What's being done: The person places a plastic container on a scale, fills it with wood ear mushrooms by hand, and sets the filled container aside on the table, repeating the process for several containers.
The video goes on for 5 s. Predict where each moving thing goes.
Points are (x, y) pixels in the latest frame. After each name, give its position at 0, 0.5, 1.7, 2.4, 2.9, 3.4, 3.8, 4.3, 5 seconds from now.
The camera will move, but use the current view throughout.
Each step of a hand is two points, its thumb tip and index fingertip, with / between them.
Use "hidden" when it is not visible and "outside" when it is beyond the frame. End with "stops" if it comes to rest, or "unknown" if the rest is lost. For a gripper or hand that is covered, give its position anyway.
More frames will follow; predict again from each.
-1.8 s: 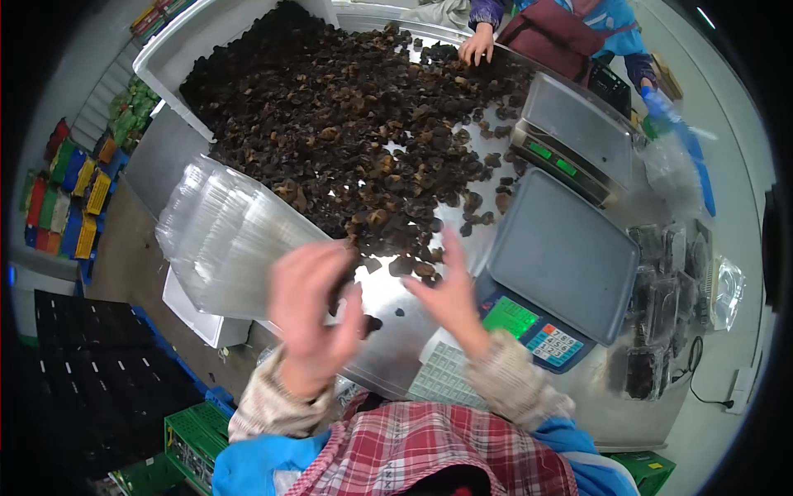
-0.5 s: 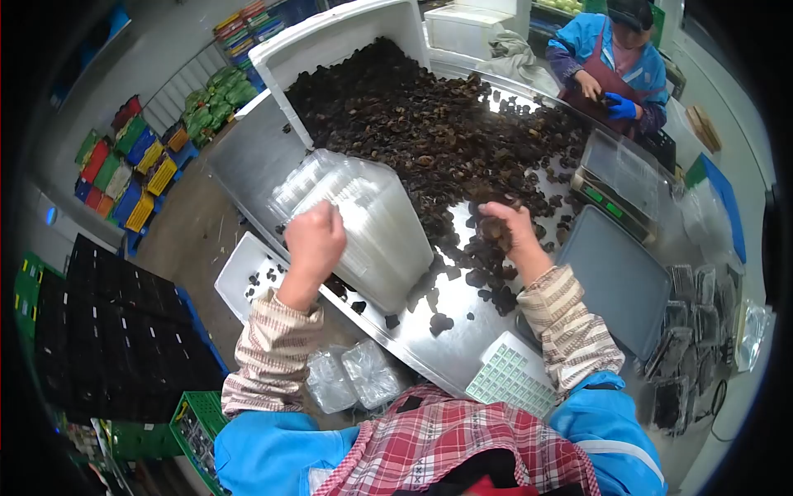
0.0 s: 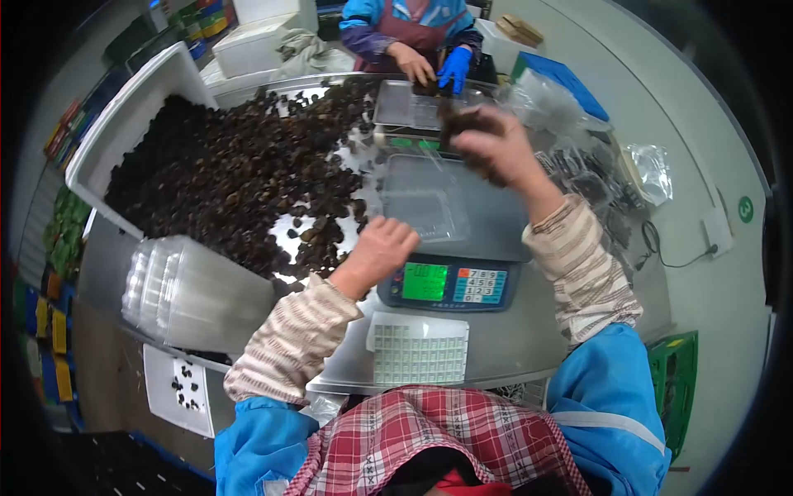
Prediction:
clear plastic clamshell container: (419, 192) (455, 201) (455, 199) (498, 201) hidden hidden hidden hidden hidden
clear plastic clamshell container: hidden hidden hidden hidden hidden (165, 253) (155, 276) (146, 270) (437, 199)
handful of wood ear mushrooms: (471, 139) (438, 217) (455, 219) (498, 198) hidden hidden hidden hidden hidden
handful of wood ear mushrooms: hidden hidden hidden hidden hidden hidden (278, 206) (313, 189) (429, 226)
left hand: (403, 246)/(404, 242) (435, 253)/(435, 242) (389, 221)/(383, 218) (460, 220)/(454, 207) (202, 292)/(178, 265) (188, 315)/(182, 306) (181, 309)/(181, 309) (137, 292)/(141, 301) (390, 283)/(375, 256)
right hand: (457, 141)/(454, 128) (445, 241)/(433, 190) (514, 159)/(495, 170) (534, 234)/(534, 221) (310, 197)/(351, 176) (268, 199)/(273, 182) (276, 209)/(276, 198) (289, 183)/(290, 178) (438, 239)/(426, 205)

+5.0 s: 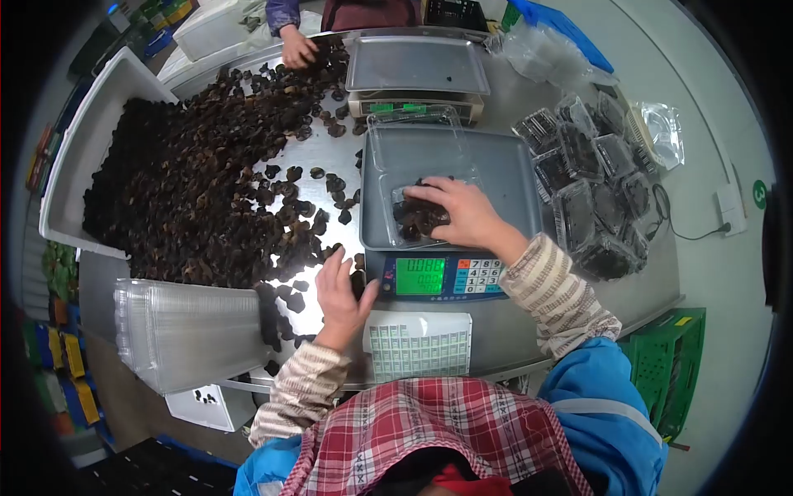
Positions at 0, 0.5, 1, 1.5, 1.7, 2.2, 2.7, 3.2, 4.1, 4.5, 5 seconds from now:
handful of wood ear mushrooms: (420, 213) (435, 206) (435, 206) (435, 206) (435, 206) (435, 206) (435, 206) (435, 206) (435, 206) (435, 206) (430, 201)
left hand: (379, 284)/(358, 259) (370, 298)/(361, 254) (336, 251)/(329, 251) (423, 208)/(413, 188) (344, 227)/(328, 208) (346, 225)/(339, 226) (356, 203)/(339, 185) (364, 169)/(363, 151) (394, 174)/(389, 181) (295, 256)/(286, 265) (409, 230)/(390, 210)
right hand: (432, 232)/(414, 192) (478, 231)/(485, 198) (528, 261)/(537, 241) (527, 272)/(533, 255) (538, 283)/(542, 271) (530, 289)/(536, 277) (516, 285)/(521, 273) (524, 292)/(526, 284) (526, 288)/(529, 280) (525, 267)/(529, 257) (473, 201)/(479, 205)

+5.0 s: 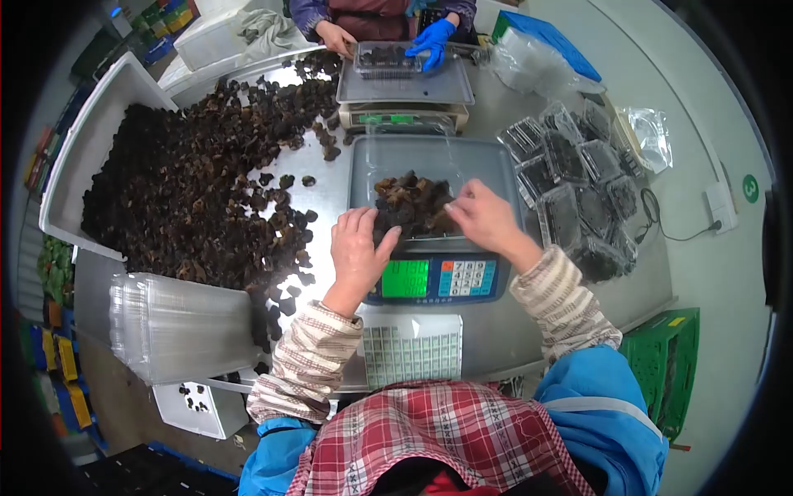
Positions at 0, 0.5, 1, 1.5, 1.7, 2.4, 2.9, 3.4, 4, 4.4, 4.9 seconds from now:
clear plastic clamshell container: (413, 180) (422, 204) (451, 197) hidden hidden hidden hidden hidden hidden hidden hidden
clear plastic clamshell container: hidden hidden hidden hidden hidden (110, 323) (314, 181) (413, 195) (413, 195) (405, 184) (405, 185)
handful of wood ear mushrooms: (414, 205) (422, 201) (449, 189) hidden hidden hidden hidden hidden hidden hidden hidden
handful of wood ear mushrooms: hidden hidden hidden hidden hidden (244, 225) (398, 133) (402, 224) (420, 220) (424, 211) (407, 208)
left hand: (392, 232)/(374, 212) (357, 209)/(357, 218) (408, 214)/(407, 208) (274, 327)/(256, 315) (190, 374)/(161, 365) (134, 353)/(141, 359) (348, 257)/(345, 258) (283, 240)/(256, 231) (288, 228)/(283, 230) (420, 204)/(412, 189) (344, 177)/(345, 188)
right hand: (454, 204)/(461, 208) (480, 202)/(476, 182) (500, 224)/(502, 200) (284, 293)/(290, 238) (250, 274)/(231, 231) (243, 235)/(242, 222) (368, 126)/(367, 114) (411, 256)/(387, 207) (442, 238)/(451, 194) (453, 206)/(461, 180) (488, 275)/(493, 258)

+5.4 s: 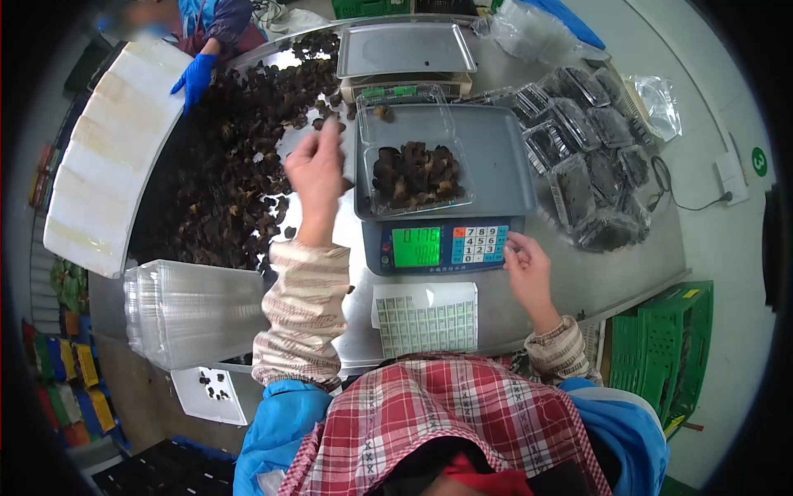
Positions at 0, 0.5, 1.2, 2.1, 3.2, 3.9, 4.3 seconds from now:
clear plastic clamshell container: (414, 151) (414, 151) (414, 151) (414, 151) (419, 172) hidden hidden
clear plastic clamshell container: hidden hidden hidden hidden hidden (145, 313) (164, 310)
left hand: (337, 128)/(345, 149) (361, 206)/(358, 201) (360, 205)/(358, 202) (300, 233)/(290, 224) (382, 201)/(382, 188) (178, 332)/(165, 330) (184, 339)/(177, 334)
right hand: (506, 250)/(508, 236) (484, 205)/(484, 192) (384, 112)/(384, 108) (534, 203)/(533, 202) (472, 195)/(470, 150) (243, 232)/(241, 172) (245, 193)/(232, 177)

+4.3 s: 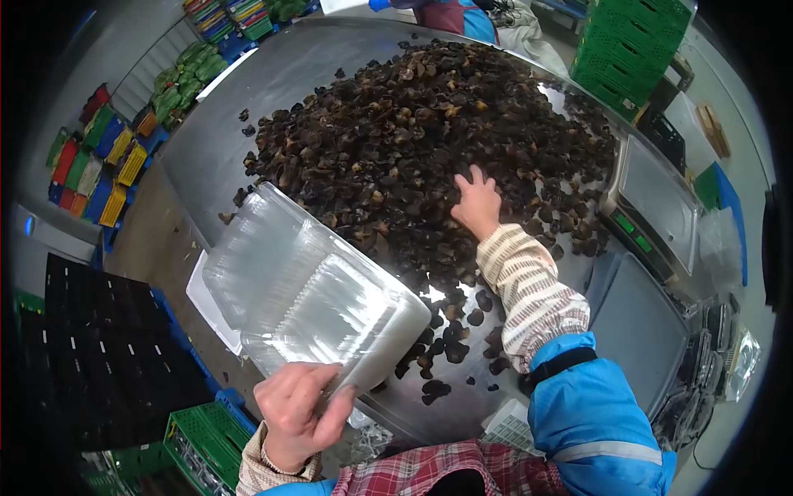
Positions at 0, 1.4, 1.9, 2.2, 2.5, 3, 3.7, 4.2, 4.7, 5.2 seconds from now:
clear plastic clamshell container: (304, 291) (273, 321) (627, 338) (625, 332) (627, 339) (626, 329) (627, 323) (627, 323) (627, 323) (630, 315)
handful of wood ear mushrooms: hidden (570, 324) (667, 353) (621, 345) (608, 356) (607, 345) (621, 348) (621, 348) (621, 348) (621, 340)
left hand: (336, 380)/(333, 372) (300, 354)/(290, 359) (602, 399)/(610, 395) (602, 391)/(613, 386) (599, 386)/(606, 379) (647, 290)/(643, 261) (570, 336)/(568, 326) (574, 356)/(573, 343) (578, 369)/(576, 352) (607, 352)/(617, 341)
right hand: (458, 207)/(457, 179) (566, 327)/(565, 310) (671, 369)/(682, 340) (623, 374)/(637, 348) (613, 380)/(623, 359) (613, 374)/(623, 344) (686, 316)/(687, 296) (710, 388)/(727, 374) (630, 441)/(640, 434) (621, 370)/(624, 367)

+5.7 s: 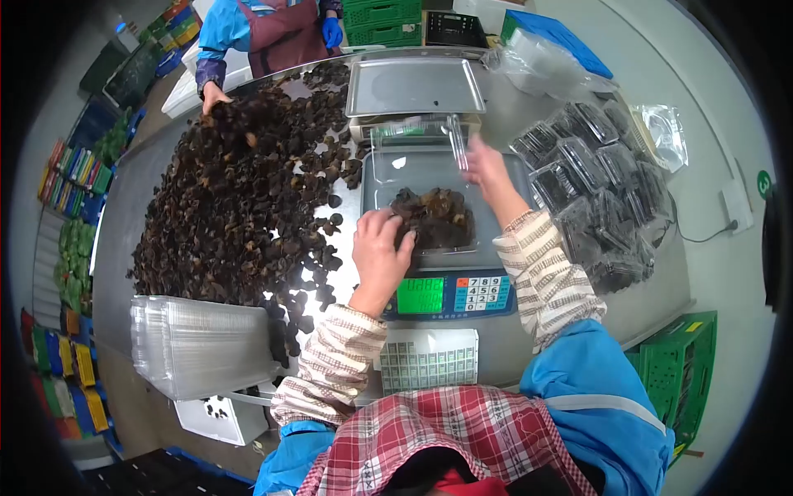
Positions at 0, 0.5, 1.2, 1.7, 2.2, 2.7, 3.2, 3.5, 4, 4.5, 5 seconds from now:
clear plastic clamshell container: (424, 196) (432, 215) hidden hidden hidden hidden hidden hidden hidden hidden hidden
clear plastic clamshell container: hidden hidden hidden (172, 332) (111, 353) (222, 228) (435, 202) (422, 206) stops
handful of wood ear mushrooms: hidden hidden hidden hidden hidden (374, 141) (425, 222) (420, 239) stops
small bunch of wood ear mushroom pieces: hidden hidden hidden hidden hidden hidden (398, 181) (398, 181) (420, 171) (383, 185) (333, 241)
left hand: (403, 236)/(393, 218) (385, 241)/(385, 231) (209, 344)/(183, 333) (191, 358)/(188, 366) (108, 373)/(122, 377) (276, 300)/(270, 315) (412, 273)/(414, 258) (399, 241)/(392, 219) (409, 186)/(425, 179) (368, 179)/(377, 175) (332, 226)/(343, 218)
right hand: (466, 147)/(463, 150) (475, 239)/(477, 203) (308, 315)/(313, 263) (261, 232)/(255, 213) (271, 229)/(268, 214) (330, 151)/(329, 132) (424, 246)/(413, 229) (429, 260)/(403, 224) (505, 215)/(499, 207) (416, 206)/(414, 187) (396, 180)/(391, 166)

